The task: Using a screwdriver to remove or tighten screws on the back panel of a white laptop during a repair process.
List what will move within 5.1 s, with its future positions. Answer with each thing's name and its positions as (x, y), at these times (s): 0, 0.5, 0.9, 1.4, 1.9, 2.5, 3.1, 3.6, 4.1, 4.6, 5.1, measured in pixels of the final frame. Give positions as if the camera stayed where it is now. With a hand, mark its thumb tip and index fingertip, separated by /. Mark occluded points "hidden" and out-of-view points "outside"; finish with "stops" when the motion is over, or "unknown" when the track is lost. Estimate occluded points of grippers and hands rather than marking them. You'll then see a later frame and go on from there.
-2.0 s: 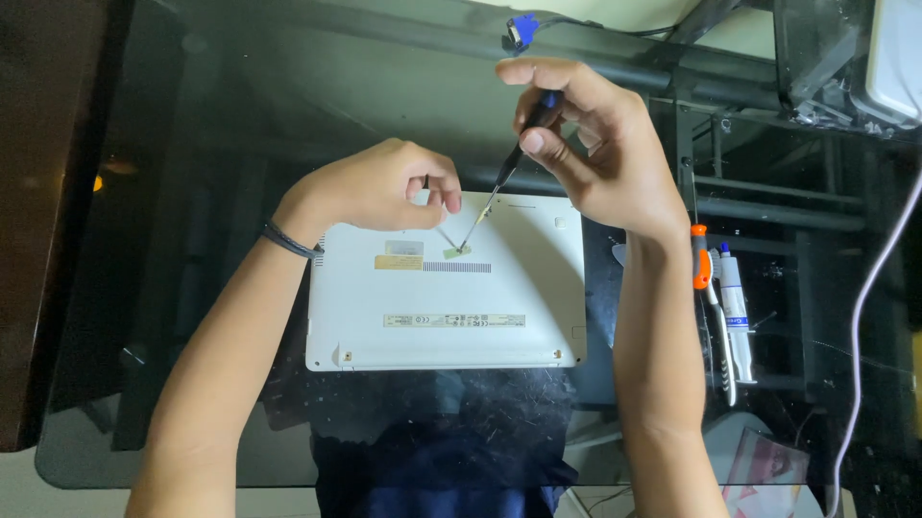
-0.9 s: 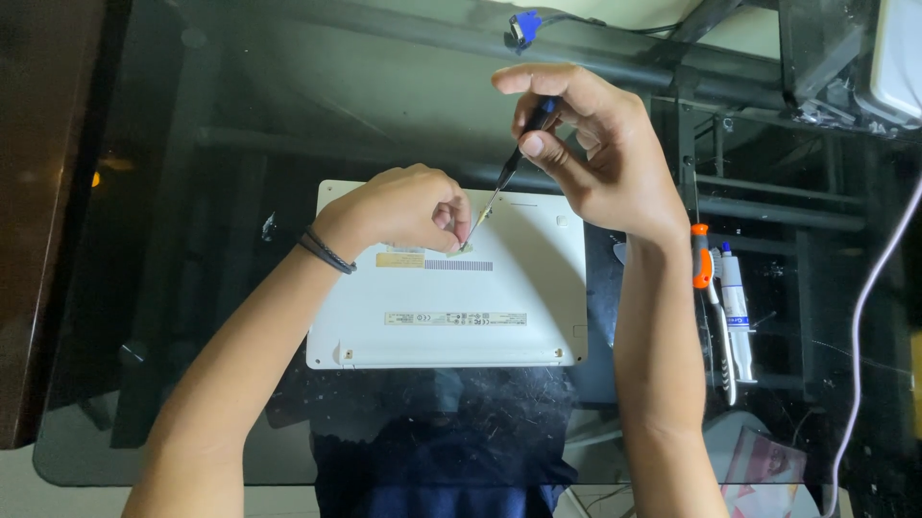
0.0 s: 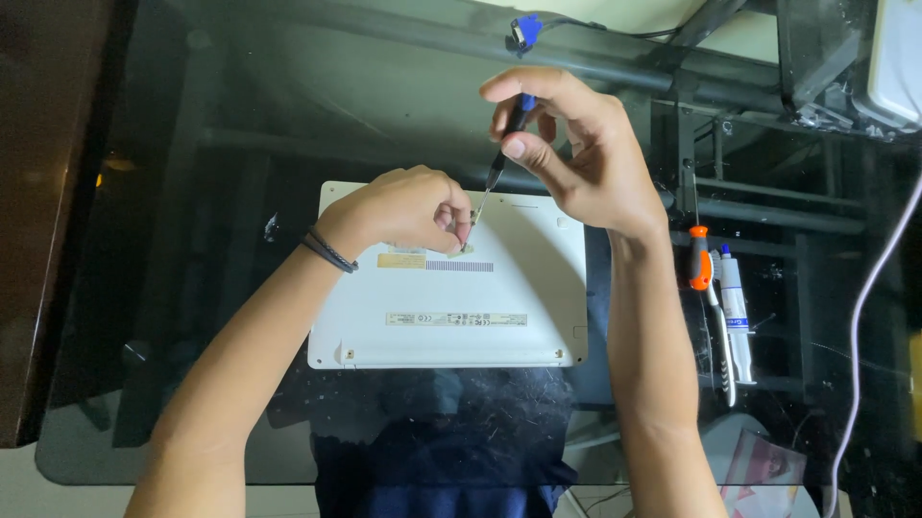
black and blue screwdriver: (498, 164) (499, 162) (499, 160) (500, 161) (500, 166) (521, 151) (578, 139) (582, 145) stops
left hand: (451, 246)/(455, 243) (451, 246)/(455, 243) (451, 246)/(455, 243) (453, 246)/(455, 243) (454, 247)/(458, 241) (452, 245)/(454, 244) (453, 225)/(441, 254) (447, 230)/(442, 250) (448, 227)/(441, 253) (442, 223)/(441, 255) (452, 239)/(457, 248)
right hand: (500, 136)/(491, 99) (495, 134)/(493, 87) (508, 149)/(493, 80) (510, 136)/(492, 73) (495, 146)/(489, 87) (539, 120)/(559, 76) (591, 93)/(618, 56) (590, 95)/(612, 61) (587, 98)/(608, 67) stops

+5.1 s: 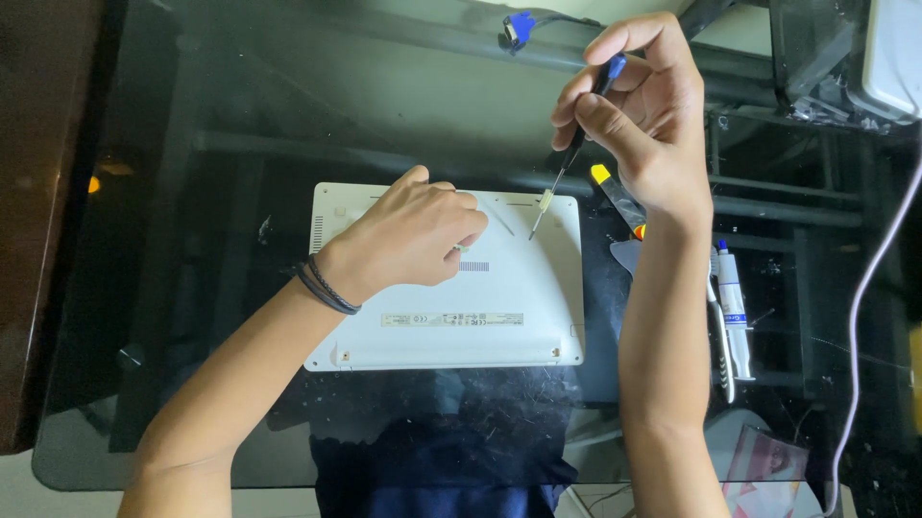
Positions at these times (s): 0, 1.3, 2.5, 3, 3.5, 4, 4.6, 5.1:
white laptop: (444, 276) (444, 276) (444, 276) (444, 276) (443, 275) (462, 227) (466, 197) (466, 197)
black and blue screwdriver: (573, 145) (569, 147) (535, 159) (546, 154) (588, 142) (624, 85) (569, 86) (420, 153)
left hand: (447, 239)/(452, 248) (468, 220)/(439, 236) (510, 228)/(489, 230) (504, 250)/(470, 222) (452, 364)/(511, 298) (470, 318)/(522, 258) (482, 259)/(472, 244) (394, 186)/(407, 189)
right hand: (574, 95)/(596, 63) (568, 98)/(589, 68) (537, 108)/(559, 79) (547, 103)/(573, 72) (608, 64)/(626, 37) (703, 13)/(730, 5) (632, 34)/(655, 11) (436, 105)/(442, 78)

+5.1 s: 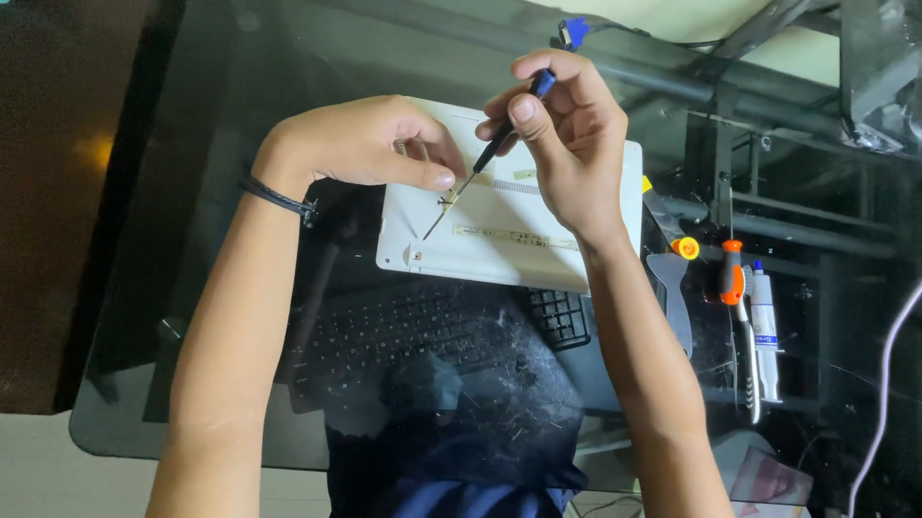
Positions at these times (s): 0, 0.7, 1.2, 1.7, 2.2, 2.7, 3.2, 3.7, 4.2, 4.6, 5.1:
black and blue screwdriver: (491, 150) (468, 173) (706, 201) (766, 253) (759, 271) (753, 259) (705, 251) (675, 286) (690, 277) stops
left hand: (451, 181)/(460, 184) (424, 196)/(444, 201) (429, 206)/(424, 190) (430, 203)/(423, 188) (418, 210)/(411, 196) (467, 298)/(498, 211) (493, 290)/(523, 182) (429, 294)/(470, 171) (417, 293)/(462, 180) (428, 285)/(471, 179) (512, 251)/(568, 219)
right hand: (516, 103)/(521, 77) (499, 144)/(486, 110) (749, 171)/(761, 158) (809, 243)/(817, 229) (800, 277)/(794, 267) (787, 251)/(795, 237) (726, 174)/(716, 177) (637, 214)/(637, 211) (642, 209)/(632, 221) (646, 196)/(640, 175) (658, 192)/(651, 179)

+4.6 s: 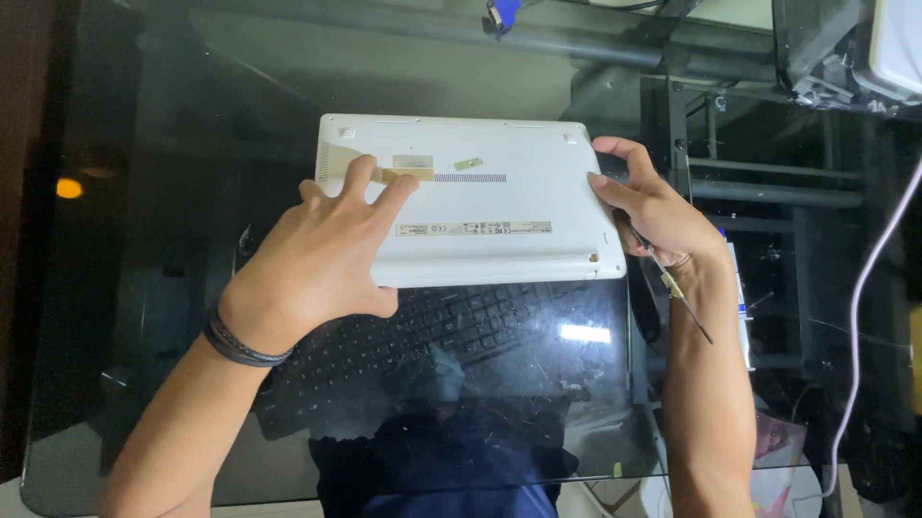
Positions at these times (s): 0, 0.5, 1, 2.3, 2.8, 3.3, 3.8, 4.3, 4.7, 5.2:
black and blue screwdriver: (648, 250) (655, 250) (785, 279) (818, 186) (814, 186) (813, 165) (820, 165) (839, 173) (795, 159) (802, 160)
left hand: (382, 297)/(411, 184) (465, 251)/(515, 213) (468, 249)/(514, 212) (465, 239)/(512, 200) (465, 241)/(512, 200) (470, 237)/(513, 201) (465, 242)/(514, 207) (463, 233)/(514, 209) (464, 233)/(514, 210) (462, 240)/(513, 212)
right hand: (597, 178)/(591, 155) (610, 173)/(605, 157) (862, 134)/(803, 178) (866, 159)/(868, 131) (852, 169)/(909, 65) (836, 156)/(870, 98) (836, 156)/(908, 50) (796, 153)/(883, 45) (786, 160)/(885, 51) (796, 152)/outside

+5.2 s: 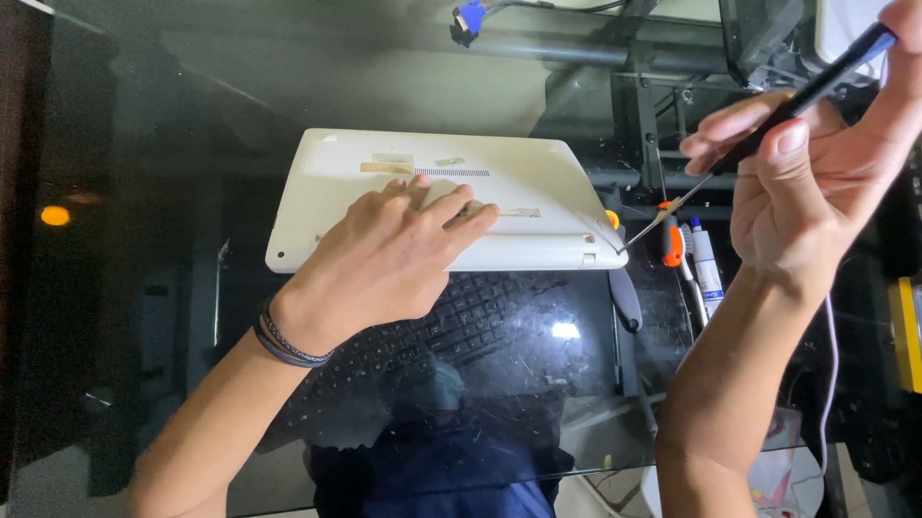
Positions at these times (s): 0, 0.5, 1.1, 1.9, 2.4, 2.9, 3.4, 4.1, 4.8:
black and blue screwdriver: (749, 144) (758, 144) (745, 142) (755, 153) (755, 157) (749, 155) (757, 159) (755, 154) (761, 160)
right hand: (743, 137)/(846, 19) (754, 160)/(875, 46) (754, 146)/(884, 22) (759, 150)/(876, 54) (756, 172)/(887, 51) (734, 153)/(879, 48) (743, 164)/(890, 50) (724, 160)/(893, 44) (777, 149)/(891, 47)

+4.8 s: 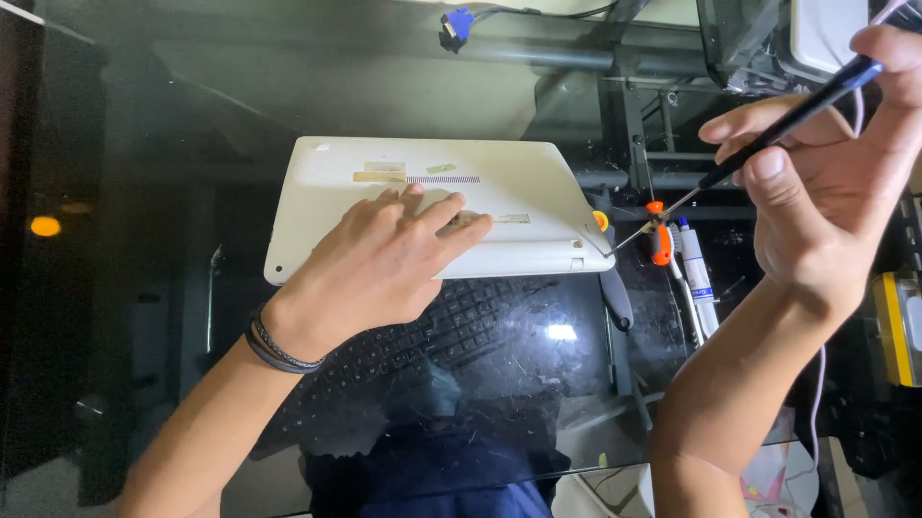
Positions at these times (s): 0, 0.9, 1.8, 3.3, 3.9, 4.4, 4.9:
black and blue screwdriver: (742, 157) (748, 169) (762, 164) (608, 150) (537, 168) (412, 210) (339, 243)
left hand: (429, 262)/(473, 223) (425, 260)/(473, 224) (422, 250)/(473, 225) (485, 264)/(479, 224) (475, 222)/(482, 214) (347, 154)/(346, 101) (359, 188)/(343, 145)
right hand: (757, 146)/(860, 46) (741, 190)/(868, 66) (765, 154)/(860, 60) (636, 112)/(707, 46) (553, 151)/(616, 80) (429, 207)/(447, 148) (361, 238)/(341, 211)

